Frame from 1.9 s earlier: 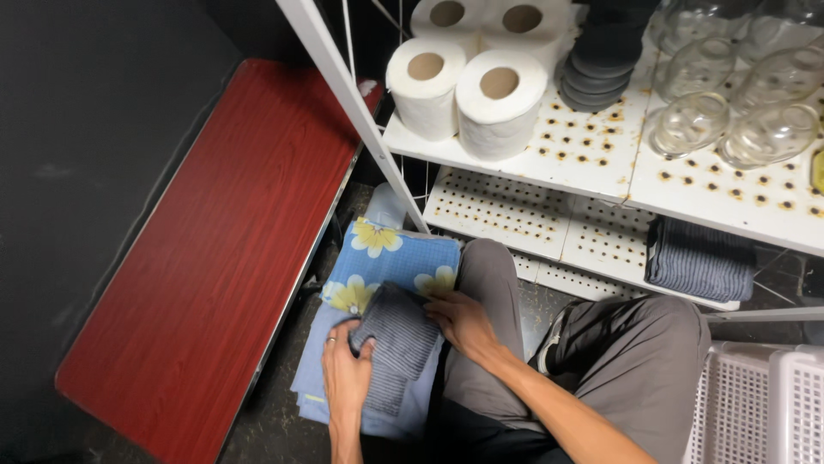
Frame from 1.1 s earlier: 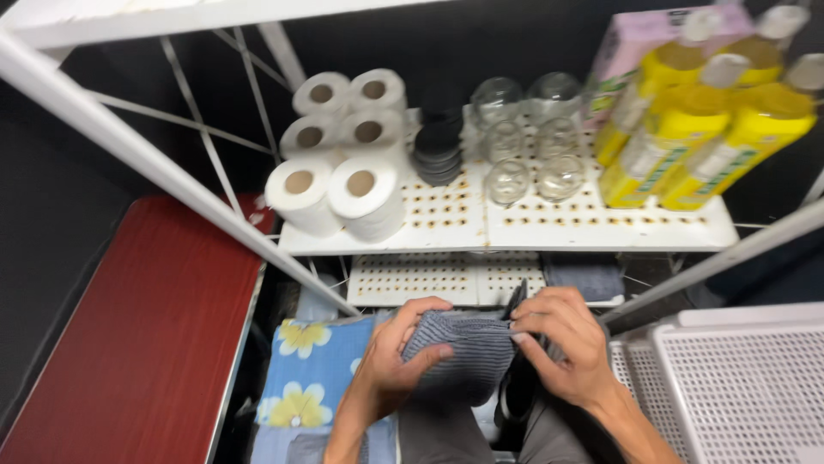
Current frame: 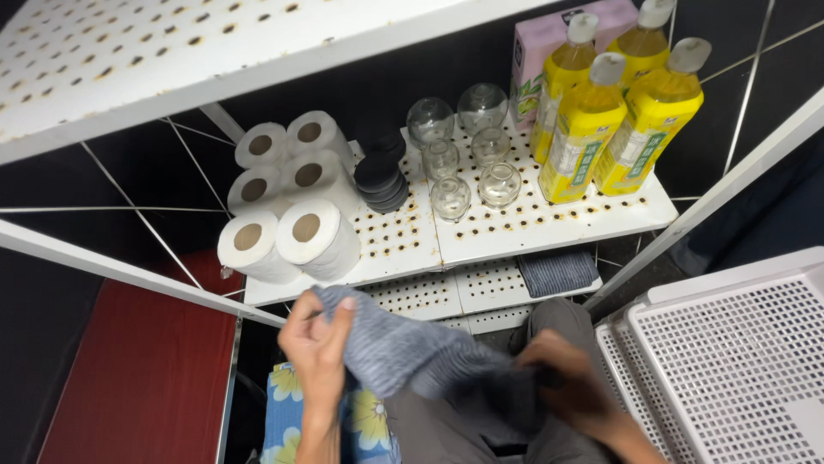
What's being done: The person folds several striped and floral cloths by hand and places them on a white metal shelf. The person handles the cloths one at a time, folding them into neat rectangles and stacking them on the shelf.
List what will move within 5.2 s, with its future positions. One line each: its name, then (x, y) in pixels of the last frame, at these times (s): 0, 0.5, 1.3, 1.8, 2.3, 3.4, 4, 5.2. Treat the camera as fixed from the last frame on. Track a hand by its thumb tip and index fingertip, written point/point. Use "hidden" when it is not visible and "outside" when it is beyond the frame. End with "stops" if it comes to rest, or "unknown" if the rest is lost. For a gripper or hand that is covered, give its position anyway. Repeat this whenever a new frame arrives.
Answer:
gray-blue striped cloth: (431, 363) (486, 341) (443, 359) (497, 275) (433, 342) (476, 338) (462, 319) (533, 342)
left hand: (352, 312)/(328, 342) (266, 361)/(231, 343) (388, 357)/(347, 294) (457, 371)/(446, 358) (415, 348)/(391, 371) (395, 326)/(400, 343) (404, 307)/(404, 289) (473, 333)/(463, 323)
right hand: (524, 385)/(523, 382) (692, 353)/(682, 338) (455, 359)/(440, 325) (527, 312)/(525, 270) (508, 373)/(503, 355) (499, 324)/(490, 325) (490, 336)/(504, 340) (564, 334)/(591, 345)

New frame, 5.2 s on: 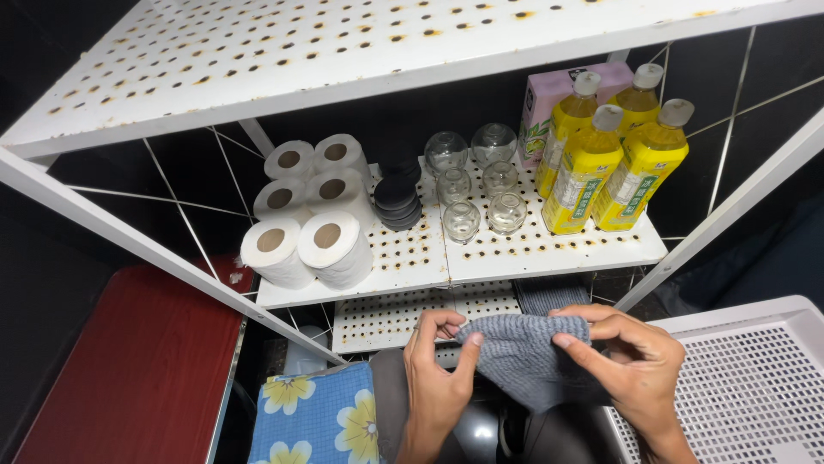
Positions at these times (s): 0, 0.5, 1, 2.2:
gray-blue striped cloth: (530, 354) (535, 357) (541, 319) (574, 430)
left hand: (475, 343)/(466, 333) (478, 361)/(474, 300) (508, 314)/(515, 302) outside
right hand: (559, 348)/(584, 359) (570, 352)/(586, 347) (573, 340)/(570, 314) outside

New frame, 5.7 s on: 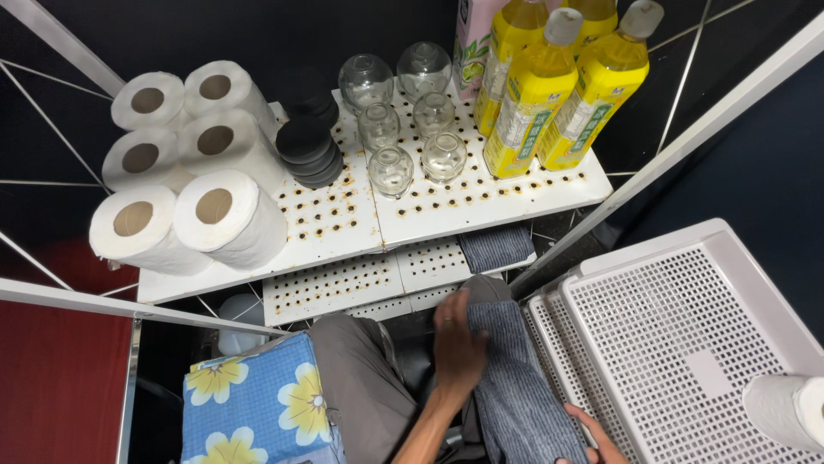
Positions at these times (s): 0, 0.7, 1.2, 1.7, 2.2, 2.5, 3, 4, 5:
gray-blue striped cloth: (518, 384) (529, 403) (515, 392) (518, 399) (519, 397) (501, 361) (495, 351) (504, 350) (497, 253)
left hand: (488, 341)/(470, 301) (529, 355)/(523, 319) outside outside outside (492, 393)/(490, 369) (462, 341)/(455, 337) (503, 383)/(468, 329) (484, 246)/(480, 261)

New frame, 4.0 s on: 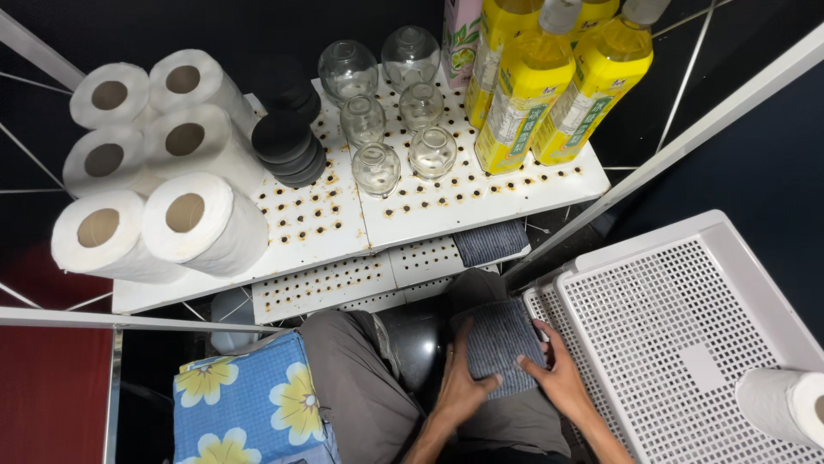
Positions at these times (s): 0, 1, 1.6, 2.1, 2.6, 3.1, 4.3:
gray-blue striped cloth: (501, 345) (495, 246) stops
gray-blue striped cloth: outside outside outside outside outside outside (444, 366)
left hand: (500, 380)/(464, 324) (481, 239)/(477, 254) (485, 230)/(475, 234) (452, 282)/(455, 264) outside/(303, 449) outside (398, 385)/(414, 397)
right hand: (520, 364)/(533, 328) (511, 252)/(511, 228) (487, 253)/(507, 236) (461, 276)/(458, 255) (333, 455)/(305, 449) outside (475, 364)/(472, 320)

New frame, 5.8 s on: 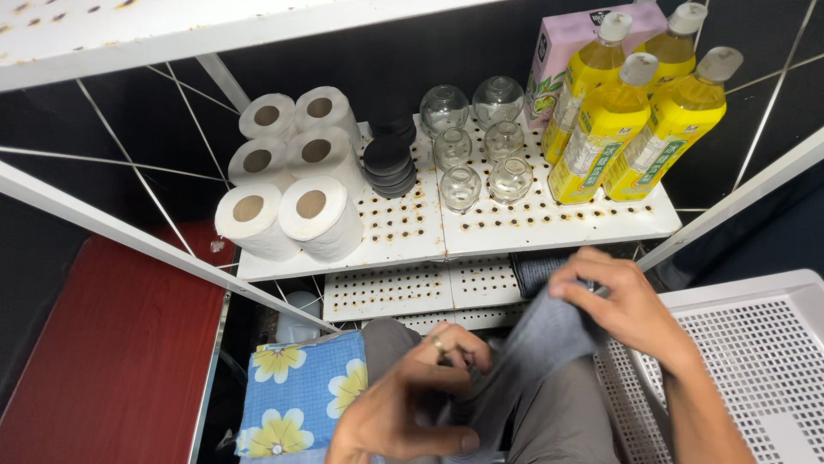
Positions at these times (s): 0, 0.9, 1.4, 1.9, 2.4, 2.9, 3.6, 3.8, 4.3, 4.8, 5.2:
gray-blue striped cloth: (534, 354) (426, 346) (520, 335) (521, 358) (463, 283) (483, 398) (477, 378) (477, 376) (472, 378) (477, 376) (521, 341)
left hand: (482, 448)/(460, 411) (387, 353)/(363, 335) (411, 344)/(392, 326) (466, 311)/(459, 328) (361, 276)/(379, 278) (409, 447)/(406, 442) (392, 359)/(392, 384) (392, 360)/(390, 374) (435, 365)/(424, 337) (480, 360)/(465, 322) (504, 345)/(499, 327)
right hand: (555, 298)/(554, 298) (535, 369)/(528, 361) (626, 291)/(612, 282) (549, 373)/(561, 361) (569, 296)/(570, 283) outside/(576, 453) (550, 351)/(546, 348) (549, 345)/(546, 343) (486, 362)/(485, 333) (544, 383)/(556, 368) (572, 371)/(574, 364)

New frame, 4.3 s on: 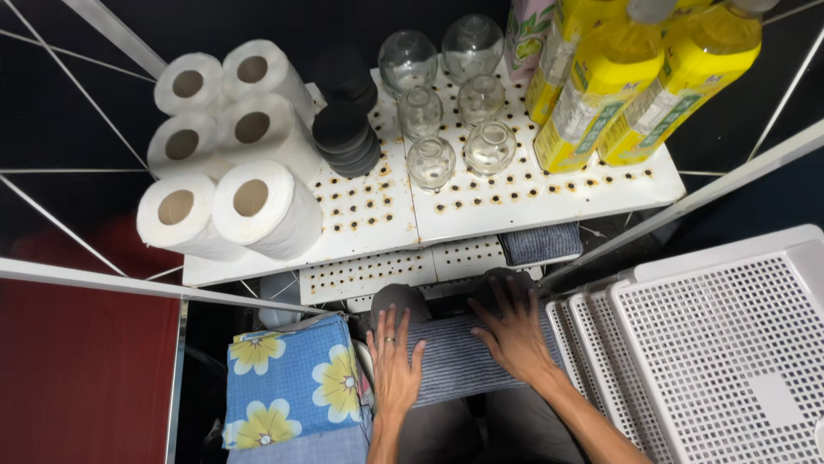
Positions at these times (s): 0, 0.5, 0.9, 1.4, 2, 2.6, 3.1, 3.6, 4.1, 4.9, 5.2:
gray-blue striped cloth: (461, 356) (466, 351) (510, 319) (554, 380) (532, 349) (536, 318) (537, 283) (538, 252) (550, 236) stops
blue cloth with yellow flowers: (292, 383) (292, 383) (292, 383) (292, 383) (292, 383) (292, 383) (292, 383) (292, 383) (292, 383) (272, 385) (263, 398)
left hand: (421, 345)/(409, 315) (469, 337)/(452, 297) (492, 326)/(487, 307) (540, 451)/(541, 433) (514, 371)/(521, 370) (514, 345)/(489, 298) (537, 235)/(522, 232) (534, 214)/(516, 217) (479, 284)/(470, 260) (297, 420)/(296, 423) (287, 410)/(286, 422)
right hand: (475, 336)/(473, 305) (535, 352)/(547, 334) (565, 347)/(567, 339) (621, 461)/(617, 449) (539, 323)/(542, 296) (566, 334)/(584, 292) (563, 225)/(574, 188) (568, 244)/(568, 221) (512, 279)/(508, 272) (337, 376)/(308, 332) (332, 382)/(304, 341)

